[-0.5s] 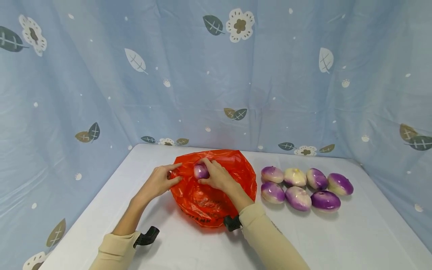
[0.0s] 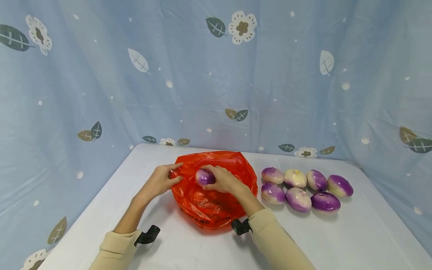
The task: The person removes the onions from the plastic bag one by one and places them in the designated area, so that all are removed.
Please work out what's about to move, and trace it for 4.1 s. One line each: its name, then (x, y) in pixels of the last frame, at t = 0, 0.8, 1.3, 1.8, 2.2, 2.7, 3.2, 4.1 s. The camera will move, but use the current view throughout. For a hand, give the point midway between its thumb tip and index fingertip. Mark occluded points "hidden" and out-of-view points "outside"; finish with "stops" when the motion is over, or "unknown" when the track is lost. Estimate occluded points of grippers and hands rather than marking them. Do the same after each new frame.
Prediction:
purple and white onion: (205, 178) (213, 179) (225, 179) (241, 178) (262, 178) (285, 179) (315, 178) (353, 196)
right hand: (199, 180) (208, 181) (221, 181) (238, 180) (259, 182) (285, 182) (314, 180) (353, 196)

